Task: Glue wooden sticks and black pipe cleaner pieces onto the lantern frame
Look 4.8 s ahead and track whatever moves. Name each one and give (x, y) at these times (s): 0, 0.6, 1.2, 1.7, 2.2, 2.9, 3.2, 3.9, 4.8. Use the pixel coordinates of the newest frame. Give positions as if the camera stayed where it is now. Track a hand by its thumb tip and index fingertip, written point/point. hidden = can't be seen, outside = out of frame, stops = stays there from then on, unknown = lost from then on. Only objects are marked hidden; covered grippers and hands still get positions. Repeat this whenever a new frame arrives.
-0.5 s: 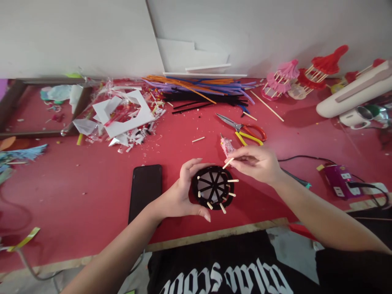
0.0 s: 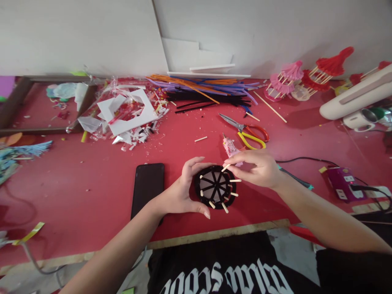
short wooden stick: (201, 139) (201, 139) (201, 139) (201, 139) (201, 139) (201, 139) (201, 139) (203, 141) (216, 167)
pink hot glue gun: (232, 149) (232, 149) (232, 149) (232, 149) (235, 153) (275, 136) (276, 133) (282, 139) (282, 139)
left hand: (211, 221)/(206, 161) (211, 216)/(209, 162) (211, 207)/(212, 164) (206, 199)/(211, 164) (206, 198)/(213, 166) (206, 196)/(212, 167) (204, 199)/(210, 168) (199, 190)/(209, 168) (213, 168)/(213, 161)
right hand: (229, 167)/(225, 166) (228, 168)/(222, 170) (228, 170)/(222, 171) (229, 171)/(221, 171) (254, 153)/(241, 147) (280, 140)/(283, 137) (279, 132)/(276, 128) (209, 143)/(200, 143) (223, 166)/(221, 169)

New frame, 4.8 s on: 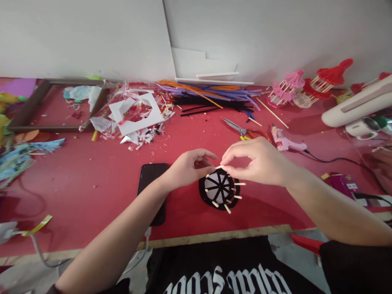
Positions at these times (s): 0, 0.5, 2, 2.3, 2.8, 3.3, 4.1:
round black lantern frame: (219, 188) (219, 189) (219, 189) (219, 189) (219, 189) (219, 189) (215, 177)
left hand: (216, 169)/(216, 162) (214, 170)/(213, 161) (214, 170)/(215, 160) (215, 164)/(215, 159) (214, 162)/(215, 161) (201, 209)/(208, 160) (191, 167)/(194, 167)
right hand: (226, 167)/(224, 170) (228, 171)/(228, 178) (224, 170)/(225, 178) (224, 171)/(223, 177) (223, 171)/(217, 173) (250, 176)/(244, 172) (233, 169)/(232, 173)

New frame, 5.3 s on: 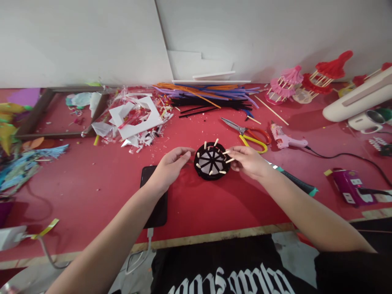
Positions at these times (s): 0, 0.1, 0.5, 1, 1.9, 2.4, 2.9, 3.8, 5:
round black lantern frame: (212, 161) (213, 156) (210, 150) (210, 151) (210, 151) (210, 179) stops
left hand: (194, 153)/(194, 153) (194, 154)/(193, 153) (196, 146)/(193, 150) (197, 166)/(195, 133) (188, 160)/(193, 155) (208, 157)/(205, 162) (206, 163)/(205, 165) (213, 205)/(216, 161) (208, 219)/(215, 158)
right hand: (224, 151)/(229, 158) (226, 148)/(229, 154) (225, 142)/(227, 149) (240, 146)/(241, 145) (224, 160)/(221, 156) (211, 160)/(210, 164) (210, 161)/(210, 167) (236, 160)/(221, 154) (225, 188)/(218, 153)

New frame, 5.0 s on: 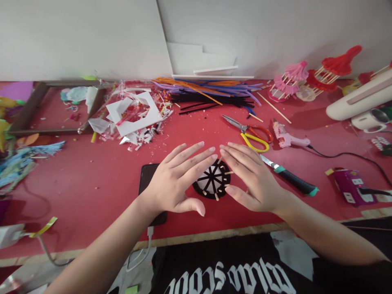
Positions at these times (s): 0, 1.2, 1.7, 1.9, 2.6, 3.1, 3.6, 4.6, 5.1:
round black lantern frame: (211, 178) (211, 178) (210, 177) (212, 173) (215, 169) stops
left hand: (210, 220)/(216, 158) (205, 208)/(218, 159) (180, 150)/(200, 154) (177, 154)/(198, 158) (198, 165)/(199, 156) (202, 167)/(204, 164) (201, 166)/(204, 164) (200, 168)/(201, 161) (198, 168)/(200, 161)
right hand: (226, 188)/(219, 152) (227, 189)/(221, 155) (230, 182)/(231, 195) (229, 170)/(229, 179) (241, 144)/(237, 144) (238, 148)/(234, 148) (239, 149)/(234, 150) (237, 168)/(232, 167) (235, 167)/(230, 167)

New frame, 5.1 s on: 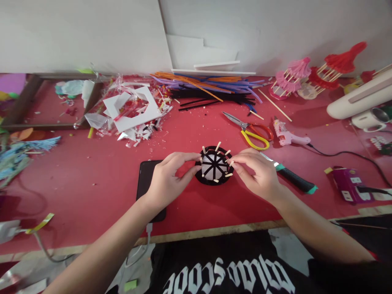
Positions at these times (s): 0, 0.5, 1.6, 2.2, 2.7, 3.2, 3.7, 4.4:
round black lantern frame: (214, 165) (214, 165) (212, 165) (212, 166) (194, 151) (167, 136) (165, 133) (165, 133)
long black pipe cleaner: hidden hidden hidden hidden hidden hidden (235, 80) (236, 149)
left hand: (197, 165)/(199, 158) (196, 165)/(199, 157) (211, 199)/(203, 145) (211, 198)/(200, 145) (187, 165)/(174, 130) (165, 150)/(136, 120) (150, 177)/(96, 161) (211, 154)/(211, 161)
right hand: (235, 164)/(230, 164) (236, 165)/(230, 164) (231, 182)/(231, 150) (227, 181)/(225, 150) (234, 142)/(222, 127) (223, 100)/(217, 102) (257, 102)/(253, 102) (259, 144)/(250, 143)

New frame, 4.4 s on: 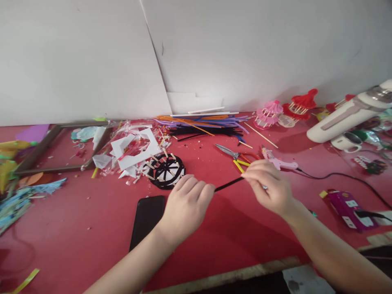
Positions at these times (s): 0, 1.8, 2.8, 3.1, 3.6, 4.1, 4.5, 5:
round black lantern frame: (167, 171) (168, 170) (186, 173) (187, 173) (186, 173) (165, 169) stops
long black pipe cleaner: (229, 184) (206, 216) (206, 216) (206, 216) (206, 216) (206, 216) (213, 210) (193, 190)
short black pipe cleaner piece: hidden (191, 147) (189, 160) (189, 161) (194, 151) (230, 145) (231, 151) (231, 151)
scissors with red and yellow handles: (238, 157) (238, 157) (238, 157) (238, 157) (238, 157) (238, 157) (238, 156) (238, 170)
left hand: (207, 190)/(209, 196) (177, 186)/(147, 163) (188, 187)/(165, 168) (186, 187)/(166, 168) (185, 187)/(165, 168) (161, 189)/(143, 176) (210, 222)/(209, 223) (186, 199)/(185, 204)
right hand: (250, 177)/(241, 178) (194, 145)/(197, 145) (195, 160)/(203, 156) (194, 161)/(204, 155) (198, 149)/(205, 149) (238, 150)/(236, 151) (249, 167)/(246, 160) (239, 172)/(250, 188)

